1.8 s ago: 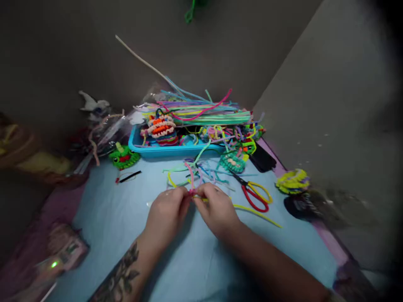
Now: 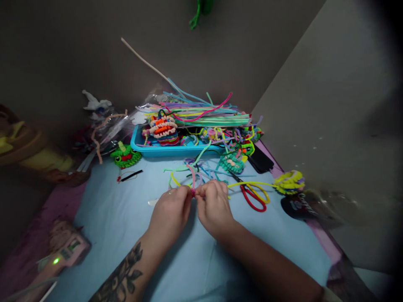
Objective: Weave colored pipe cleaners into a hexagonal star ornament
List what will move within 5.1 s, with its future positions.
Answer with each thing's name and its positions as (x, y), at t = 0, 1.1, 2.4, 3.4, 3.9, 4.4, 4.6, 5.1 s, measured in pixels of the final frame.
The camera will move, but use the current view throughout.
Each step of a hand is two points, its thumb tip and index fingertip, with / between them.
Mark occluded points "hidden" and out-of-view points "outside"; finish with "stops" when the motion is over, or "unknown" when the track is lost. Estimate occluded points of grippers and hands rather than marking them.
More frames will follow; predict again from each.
pipe cleaner star ornament with pink center and yellow strand: (193, 192) (195, 185) (190, 185) (191, 189) (171, 181) (156, 179) (156, 180) (149, 177)
left hand: (187, 197)/(189, 199) (186, 197)/(187, 190) (184, 191)/(182, 175) (192, 197)/(189, 189) (176, 184)/(171, 180) (160, 185)/(155, 180) (158, 186)/(153, 181) (153, 182)/(149, 179)
right hand: (203, 194)/(198, 197) (199, 187)/(197, 190) (198, 190)/(192, 191) (201, 189)/(196, 192) (214, 180)/(211, 172) (232, 168)/(239, 159) (224, 172)/(221, 169) (223, 174)/(219, 174)

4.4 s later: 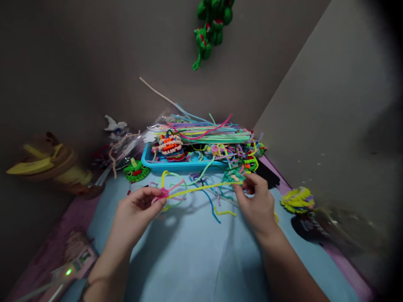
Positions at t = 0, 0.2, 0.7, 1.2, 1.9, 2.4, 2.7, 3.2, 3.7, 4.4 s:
pipe cleaner star ornament with pink center and yellow strand: (164, 193) (164, 194) (158, 191) (180, 202) (187, 206) (190, 203) (184, 200) (165, 191) (179, 195) (194, 205)
left hand: (168, 199)/(163, 194) (166, 200)/(161, 195) (161, 196)/(157, 192) (178, 208)/(178, 208) (183, 212)/(186, 211) (186, 211)/(190, 209) (182, 207)/(182, 204) (168, 195)/(160, 194) (182, 201)/(177, 199) (192, 210)/(192, 205)
right hand: (236, 184)/(242, 175) (228, 187)/(225, 184) (227, 189)/(223, 189) (228, 194)/(229, 194) (205, 209)/(206, 202) (203, 208)/(204, 196) (197, 215)/(204, 206) (189, 292)/(179, 285) (211, 210)/(206, 209) (205, 210)/(199, 209)

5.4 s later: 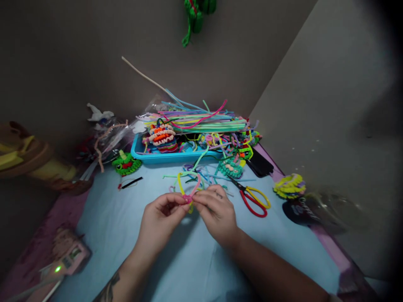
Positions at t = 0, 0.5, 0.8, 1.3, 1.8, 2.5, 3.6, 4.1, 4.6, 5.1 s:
pipe cleaner star ornament with pink center and yellow strand: (188, 199) (192, 202) (179, 192) (173, 195) (180, 201) (187, 206) (187, 200) (187, 200) (184, 200) (174, 197)
left hand: (189, 207)/(185, 204) (189, 208)/(190, 207) (180, 198)/(176, 195) (177, 194)/(167, 197) (183, 200)/(175, 199) (188, 206)/(180, 200) (193, 210)/(183, 185) (191, 208)/(182, 184) (187, 203)/(177, 185) (178, 200)/(169, 180)
right hand: (194, 201)/(187, 201) (195, 200)/(195, 206) (200, 204)/(186, 201) (188, 217)/(179, 223) (191, 204)/(191, 198) (192, 203)/(194, 206) (195, 196)/(195, 204) (194, 197)/(196, 205) (191, 201)/(192, 206) (223, 172)/(221, 160)

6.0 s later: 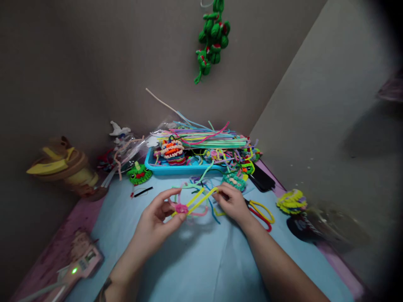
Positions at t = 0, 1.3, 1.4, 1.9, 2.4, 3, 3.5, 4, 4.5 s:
pipe cleaner star ornament with pink center and yellow strand: (181, 208) (190, 208) (190, 208) (180, 201) (168, 194) (188, 205) (192, 208) (193, 210) (194, 211)
left hand: (185, 213)/(180, 192) (187, 213)/(193, 198) (187, 214)/(193, 198) (180, 207)/(177, 191) (174, 197)/(164, 183) (191, 210)/(184, 193) (197, 211)/(189, 195) (195, 214)/(189, 197) (194, 216)/(195, 201)
right hand: (215, 192)/(212, 193) (200, 210)/(202, 202) (199, 215)/(201, 202) (194, 217)/(198, 208) (192, 290)/(186, 281) (202, 211)/(197, 210) (205, 214)/(197, 209) (204, 209)/(198, 213) (200, 210)/(202, 218)

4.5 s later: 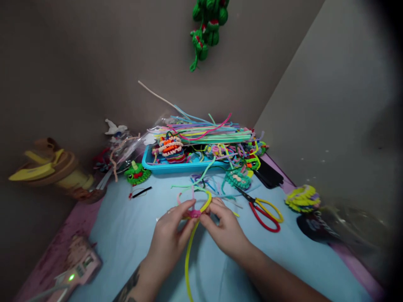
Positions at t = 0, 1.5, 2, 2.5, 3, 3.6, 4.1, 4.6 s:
pipe cleaner star ornament with pink center and yellow strand: (194, 214) (188, 211) (189, 212) (194, 216) (199, 207) (193, 209) (192, 211) (187, 209)
left hand: (194, 220)/(195, 203) (189, 216)/(191, 198) (192, 217)/(192, 200) (194, 222)/(196, 205) (188, 215)/(186, 197) (193, 213)/(185, 197) (193, 215)/(181, 197) (191, 215)/(178, 196)
right hand: (201, 213)/(202, 221) (203, 207)/(202, 209) (197, 215)/(196, 217) (203, 213)/(200, 216) (206, 205)/(207, 214) (200, 208)/(200, 214) (228, 187)/(221, 180) (223, 189)/(216, 189)

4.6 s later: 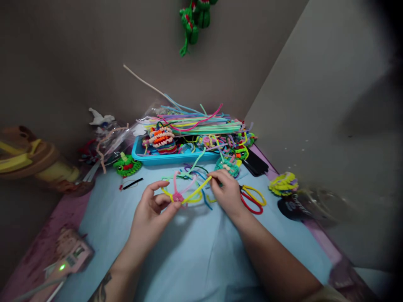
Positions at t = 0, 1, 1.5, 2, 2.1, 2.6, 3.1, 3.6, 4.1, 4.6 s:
pipe cleaner star ornament with pink center and yellow strand: (178, 197) (135, 191) (143, 127) (171, 116) (168, 113) (178, 113) (177, 113) (171, 114) (144, 109) (178, 116)
dark green pipe cleaner: (199, 168) (196, 211) (212, 184) stops
left hand: (181, 201)/(169, 185) (142, 192)/(121, 190) (153, 133)/(137, 125) (178, 118)/(168, 108) (176, 116)/(165, 107) (187, 117)/(176, 113) (189, 115)/(178, 112) (181, 115)/(172, 113) (159, 107)/(146, 108) (187, 119)/(174, 113)
right hand: (212, 177)/(206, 178) (194, 202)/(193, 194) (216, 133)/(213, 124) (209, 119)/(207, 127) (206, 117)/(206, 127) (205, 112)/(208, 112) (191, 120)/(191, 118) (189, 122)/(198, 114) (185, 154)/(180, 154) (194, 125)/(182, 118)

